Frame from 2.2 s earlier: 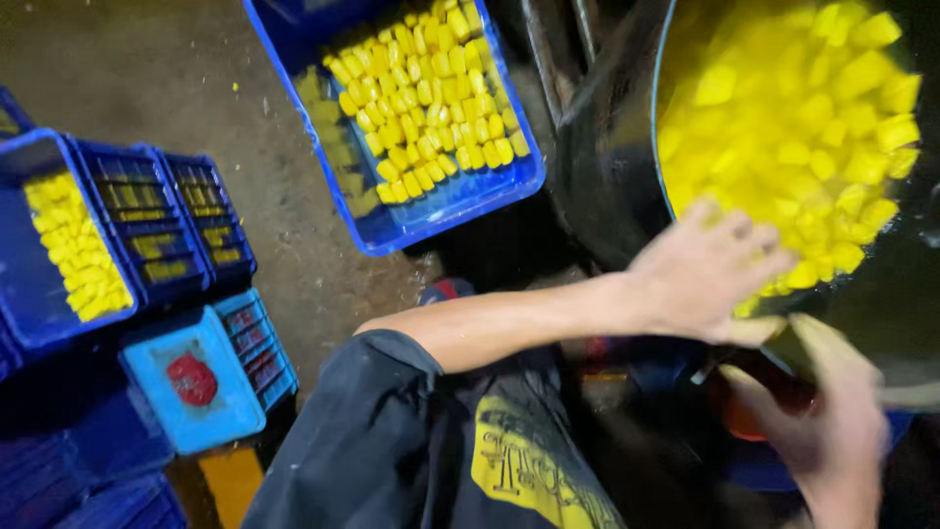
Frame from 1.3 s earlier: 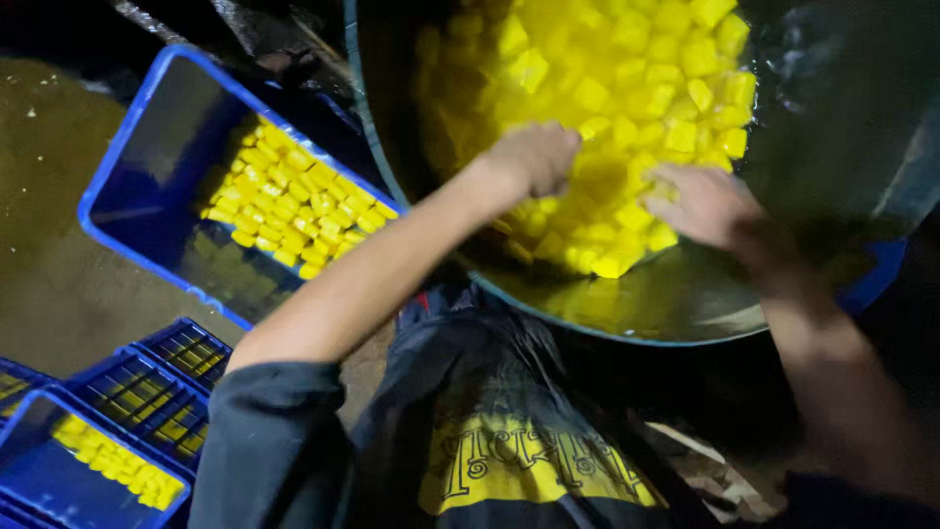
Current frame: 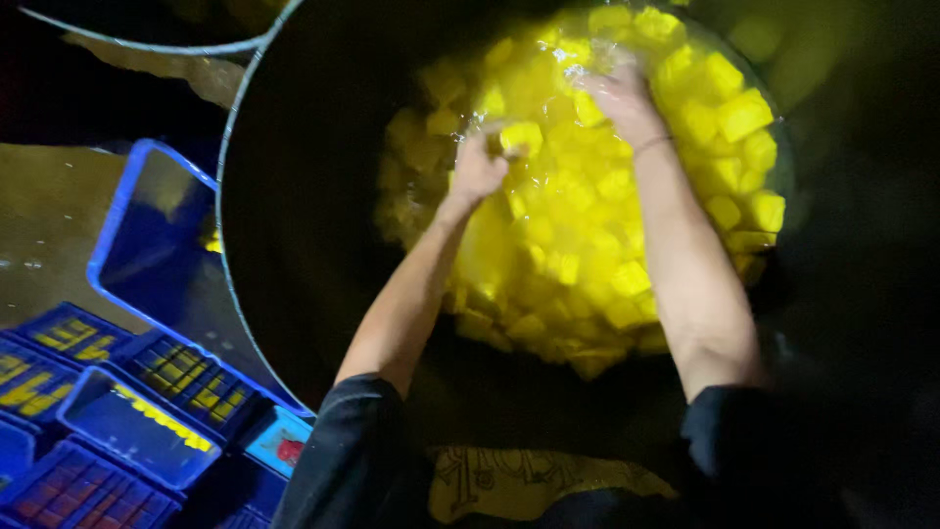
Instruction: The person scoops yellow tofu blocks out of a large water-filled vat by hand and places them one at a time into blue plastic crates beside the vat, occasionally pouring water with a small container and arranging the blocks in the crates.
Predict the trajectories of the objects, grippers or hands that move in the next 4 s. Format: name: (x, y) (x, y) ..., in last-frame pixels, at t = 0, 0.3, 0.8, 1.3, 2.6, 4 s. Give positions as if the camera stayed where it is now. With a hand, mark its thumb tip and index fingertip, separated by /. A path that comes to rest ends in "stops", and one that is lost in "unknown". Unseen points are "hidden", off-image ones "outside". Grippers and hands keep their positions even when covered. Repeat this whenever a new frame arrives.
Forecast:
handful of yellow tofu blocks: (520, 138) (555, 144) (525, 144) hidden (301, 339) hidden
left hand: (524, 145)/(517, 114) (531, 133)/(542, 101) (492, 99)/(527, 83) unknown
right hand: (558, 57)/(590, 15) (578, 162)/(578, 131) (530, 149)/(528, 129) (468, 243)/(459, 220) (312, 315)/(318, 299) (573, 238)/(573, 213)

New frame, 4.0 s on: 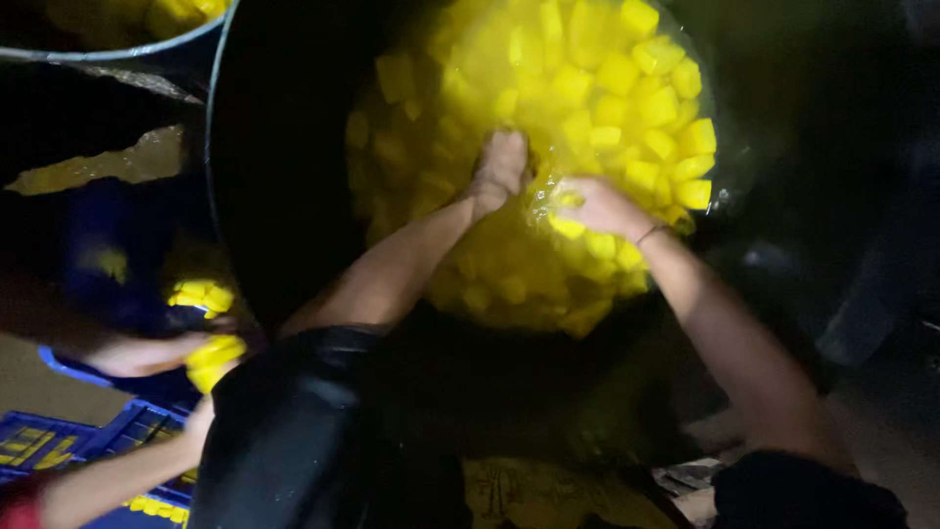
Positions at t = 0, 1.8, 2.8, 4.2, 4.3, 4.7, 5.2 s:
cream plastic water scoop: hidden hidden hidden (668, 265) (668, 265) (659, 245) (685, 274)
handful of yellow tofu blocks: (567, 217) (461, 91) (359, 359) hidden hidden hidden hidden
left hand: (516, 178)/(516, 165) (355, 110)/(391, 74) (321, 324)/(351, 306) (360, 426)/(319, 411) (393, 410)/(373, 432) (513, 412)/(469, 379) (498, 408)/(463, 375)
right hand: (545, 204)/(539, 181) (541, 225)/(531, 209) (325, 409)/(303, 376) (677, 337)/(676, 336) (676, 315)/(672, 312) (641, 251)/(640, 256) (651, 282)/(631, 293)

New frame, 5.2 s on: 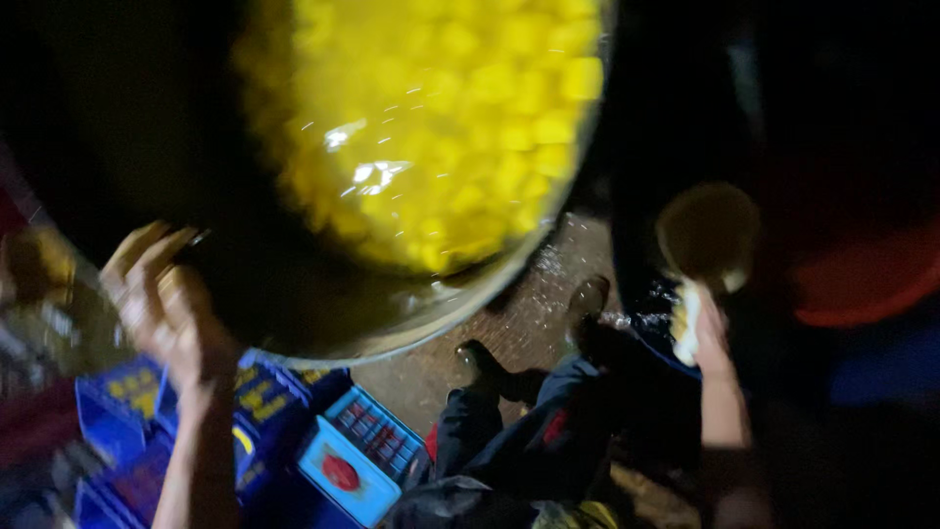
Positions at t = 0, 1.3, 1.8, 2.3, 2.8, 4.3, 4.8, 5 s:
cream plastic water scoop: (708, 234) hidden (207, 265) (146, 253) (153, 238) hidden (220, 289) (135, 276)
left hand: (179, 274)/(187, 244) (168, 285)/(156, 268) (242, 233)/(229, 237) (275, 224)/(260, 211) (296, 233)/(280, 223) (329, 255)/(307, 250) (271, 236)/(258, 234) (269, 231)/(243, 226)
right hand: (699, 266)/(676, 285) (458, 247)/(471, 263) (330, 259)/(340, 272) (253, 255)/(262, 241) (295, 278)/(288, 266) (469, 312)/(486, 311) (349, 310)/(368, 325) (263, 287)/(278, 283)

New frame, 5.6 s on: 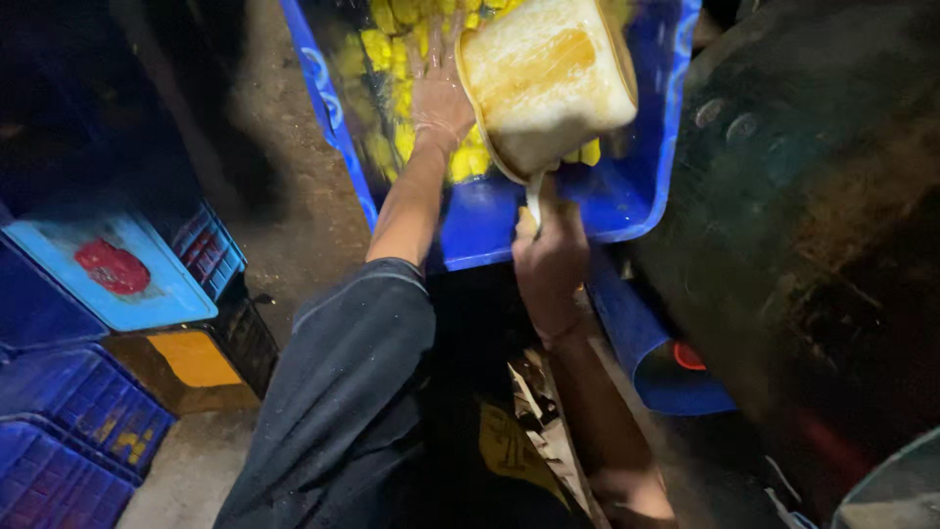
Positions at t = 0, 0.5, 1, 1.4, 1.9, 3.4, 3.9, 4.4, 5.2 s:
cream plastic water scoop: (546, 84) (595, 344) hidden hidden hidden hidden hidden hidden hidden
handful of yellow tofu blocks: hidden hidden hidden hidden hidden hidden outside (528, 178) (450, 153)
left hand: (491, 62)/outside (510, 80)/(466, 24) outside (653, 185)/(649, 183) (784, 137)/(803, 116) unknown
right hand: (522, 204)/(547, 160) (566, 376)/(566, 368) (891, 465)/(906, 456) (725, 234)/(731, 215) (902, 117)/(917, 117) (838, 176)/(869, 162) outside (491, 233)/(457, 150) (420, 164)/(405, 106)

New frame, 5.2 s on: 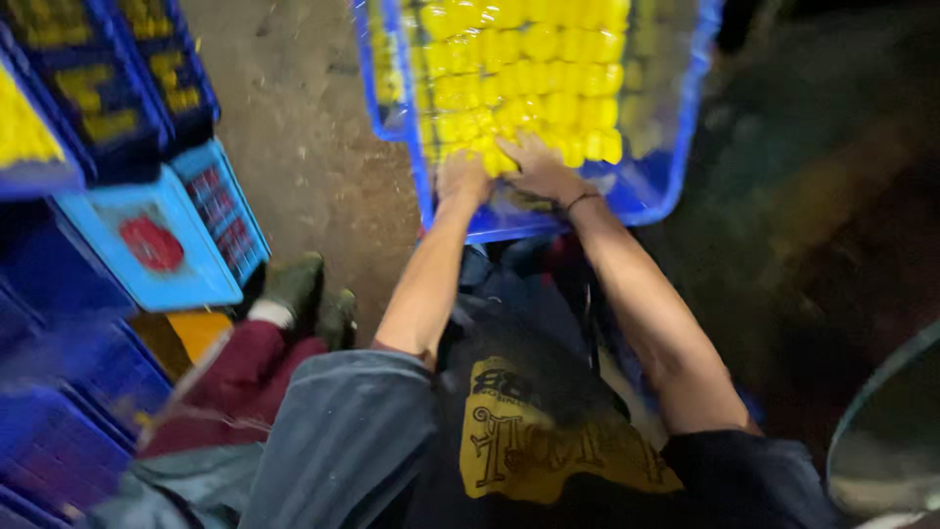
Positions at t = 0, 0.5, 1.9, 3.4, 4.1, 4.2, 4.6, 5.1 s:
handful of yellow tofu blocks: hidden hidden (871, 180) outside (600, 126) (583, 108) (578, 128) hidden
left hand: (496, 176)/(484, 162) outside (850, 173)/(838, 170) outside (541, 55)/(624, 63) (537, 34)/(602, 49) (577, 69)/(576, 80) outside
right hand: (474, 163)/(465, 112) outside (909, 198)/(925, 171) (895, 347)/(927, 287) (576, 142)/(563, 105) (549, 120)/(546, 93) (577, 87)/(600, 58) (890, 336)/(936, 308)

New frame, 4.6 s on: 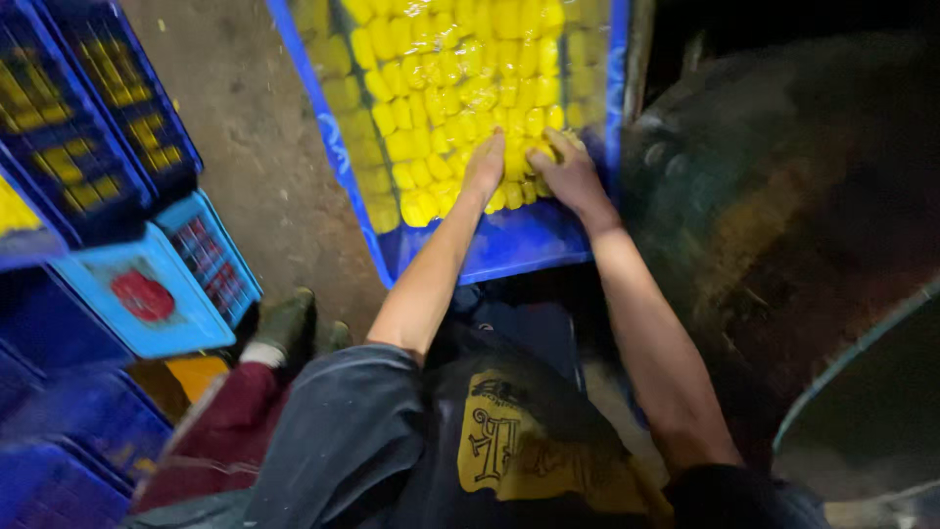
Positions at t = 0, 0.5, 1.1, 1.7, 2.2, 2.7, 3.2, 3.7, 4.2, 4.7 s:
handful of yellow tofu blocks: hidden hidden (761, 269) (834, 202) (821, 208) (830, 180) (847, 126) (603, 258) (428, 200) hidden
left hand: (512, 106)/(518, 113) outside (654, 264)/(654, 254) (728, 196)/(726, 191) (833, 171)/(842, 170) unknown
right hand: (503, 129)/(527, 98) (833, 342)/(874, 312) (750, 273)/(754, 251) (829, 198)/(842, 176) (834, 217)/(844, 205) (826, 177)/(821, 167) (800, 259)/(787, 218) (583, 324)/(623, 206) (376, 166)/(410, 137) (541, 286)/(539, 233)

